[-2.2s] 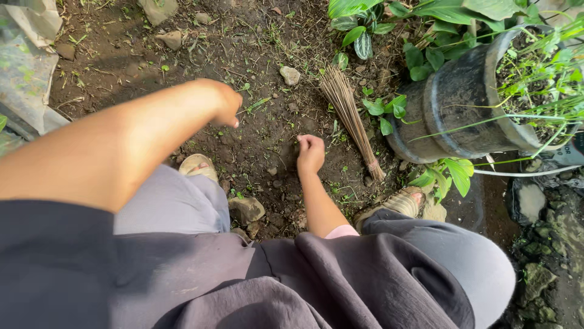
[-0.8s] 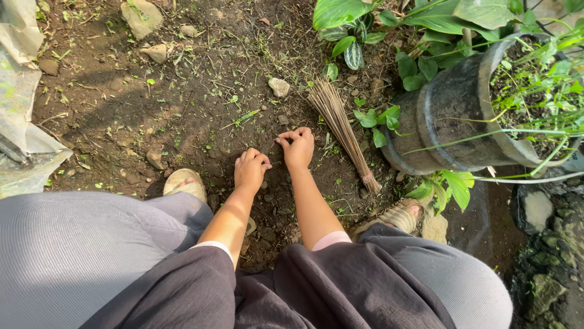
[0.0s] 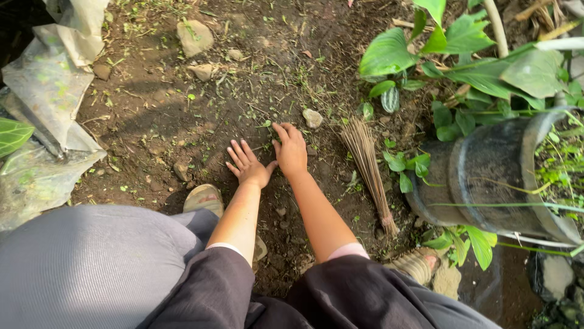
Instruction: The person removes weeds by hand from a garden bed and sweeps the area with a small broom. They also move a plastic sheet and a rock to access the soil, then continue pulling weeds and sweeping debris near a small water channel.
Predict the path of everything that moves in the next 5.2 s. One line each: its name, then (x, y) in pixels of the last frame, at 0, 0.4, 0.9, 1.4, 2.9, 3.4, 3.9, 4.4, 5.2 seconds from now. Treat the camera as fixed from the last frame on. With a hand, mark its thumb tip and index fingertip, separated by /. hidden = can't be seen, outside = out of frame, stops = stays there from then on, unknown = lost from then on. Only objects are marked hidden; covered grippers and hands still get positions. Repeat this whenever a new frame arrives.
small stick broom: (368, 174) (368, 174) (368, 174) (371, 168) (327, 187) (278, 189) (295, 168) (306, 141) (350, 130)
left hand: (278, 161)/(239, 138) (282, 163)/(242, 142) (280, 161)/(241, 140) (285, 161)/(247, 139) outside (214, 86)/(194, 51) (190, 82)/(171, 53) (138, 65)/(127, 47) (169, 79)/(151, 65)
right hand: (276, 142)/(275, 124) (279, 116)/(279, 114) (260, 126)/(253, 121) (363, 186)/(377, 173) (334, 239)/(338, 217) (290, 238)/(290, 219) (304, 216)/(308, 203) (295, 177)/(298, 173) (363, 173)/(371, 156)

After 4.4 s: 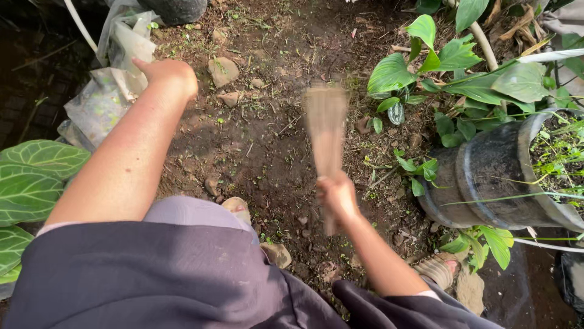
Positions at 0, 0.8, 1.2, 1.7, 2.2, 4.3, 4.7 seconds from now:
small stick broom: (327, 151) (364, 140) (408, 170) (434, 230) (446, 236) (439, 303) (381, 242)
left hand: (190, 95)/(181, 83) (210, 106)/(196, 96) (244, 101)/(227, 85) (247, 106)/(238, 82) (265, 113)/(270, 85) unknown
right hand: (320, 181)/(322, 178) (380, 174)/(386, 160) (428, 200)/(425, 180) (468, 260)/(452, 239) (472, 267)/(460, 245) outside (387, 309)/(413, 306)

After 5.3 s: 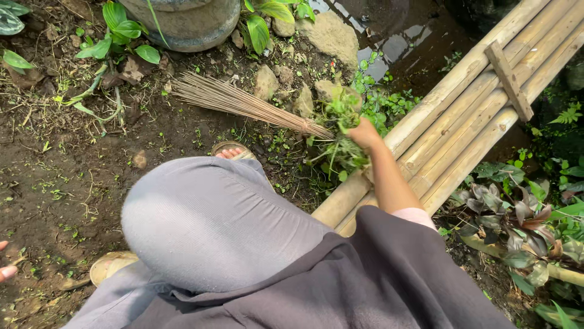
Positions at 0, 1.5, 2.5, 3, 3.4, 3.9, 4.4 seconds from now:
small stick broom: (248, 106) (248, 106) (248, 106) (248, 106) (248, 106) (250, 130) (129, 136)
large clump of weeds: (339, 130) (51, 99) stops
round-leaved weed sprig: hidden hidden hidden (324, 156) (342, 141) hidden hidden
left hand: (42, 253)/(24, 221) (43, 234)/(26, 200) (221, 159)/(216, 113) (218, 163)/(205, 125) (224, 159)/(210, 122) (226, 160)/(212, 122) (253, 145)/(256, 106)
right hand: (338, 133)/(342, 124) (174, 106)/(175, 98) (308, 169)/(317, 157) (329, 152)/(324, 151) (355, 146)/(354, 148) (305, 156)/(308, 142) (254, 142)/(247, 127)

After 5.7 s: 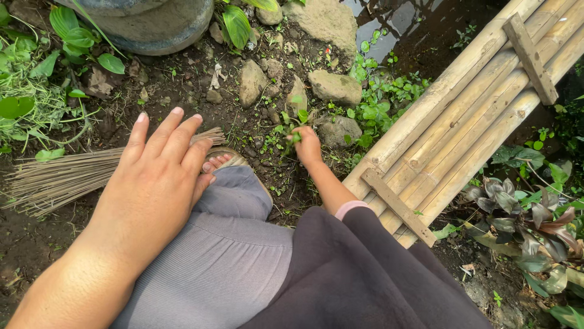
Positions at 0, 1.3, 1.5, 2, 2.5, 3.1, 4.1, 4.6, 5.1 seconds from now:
handful of small weeds: (296, 131) (334, 109) (333, 106) (273, 141) (262, 136) (240, 129) (268, 78) (274, 66) (277, 46)
left hand: (212, 175)/(204, 133) (215, 176)/(207, 132) (215, 176)/(206, 135) (216, 176)/(207, 135) (214, 179)/(204, 140) (217, 177)/(207, 139) (219, 181)/(208, 147) (212, 191)/(208, 148) (211, 193)/(205, 146)
right hand: (289, 135)/(295, 129) (331, 112)/(341, 105) (330, 113)/(335, 106) (272, 147)/(272, 141) (273, 140)/(272, 130) (257, 141)/(244, 132) (263, 78)/(266, 73) (273, 68)/(274, 62) (283, 52)/(279, 36)

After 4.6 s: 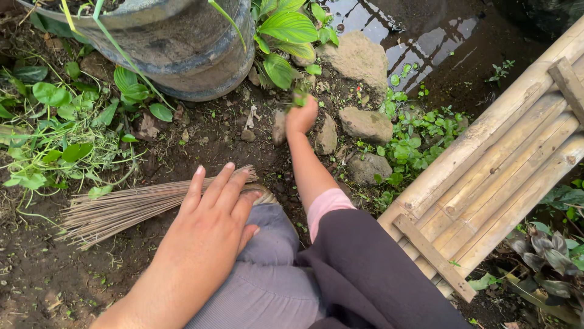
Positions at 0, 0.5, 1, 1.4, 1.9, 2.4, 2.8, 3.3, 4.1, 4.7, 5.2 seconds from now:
handful of small weeds: (299, 97) (302, 78) (329, 86) (309, 76) (331, 86) (335, 67) (337, 99) (338, 99) (329, 101) (317, 111) (249, 127)
left hand: (255, 230)/(252, 187) (253, 232)/(249, 185) (253, 232)/(249, 195) (250, 233)/(243, 198) (249, 234)/(245, 192) (250, 239)/(243, 204) (254, 237)/(245, 201) (257, 233)/(250, 196) (252, 236)/(252, 192) (240, 242)/(238, 206) (108, 231)/(85, 201)
right hand: (298, 99)/(299, 94) (308, 84)/(305, 70) (324, 83)/(325, 82) (305, 77)/(313, 72) (328, 82)/(330, 78) (336, 66)/(339, 66) (337, 97)/(342, 97) (333, 98)/(340, 99) (327, 100)/(326, 96) (308, 106)/(311, 109) (260, 128)/(254, 120)

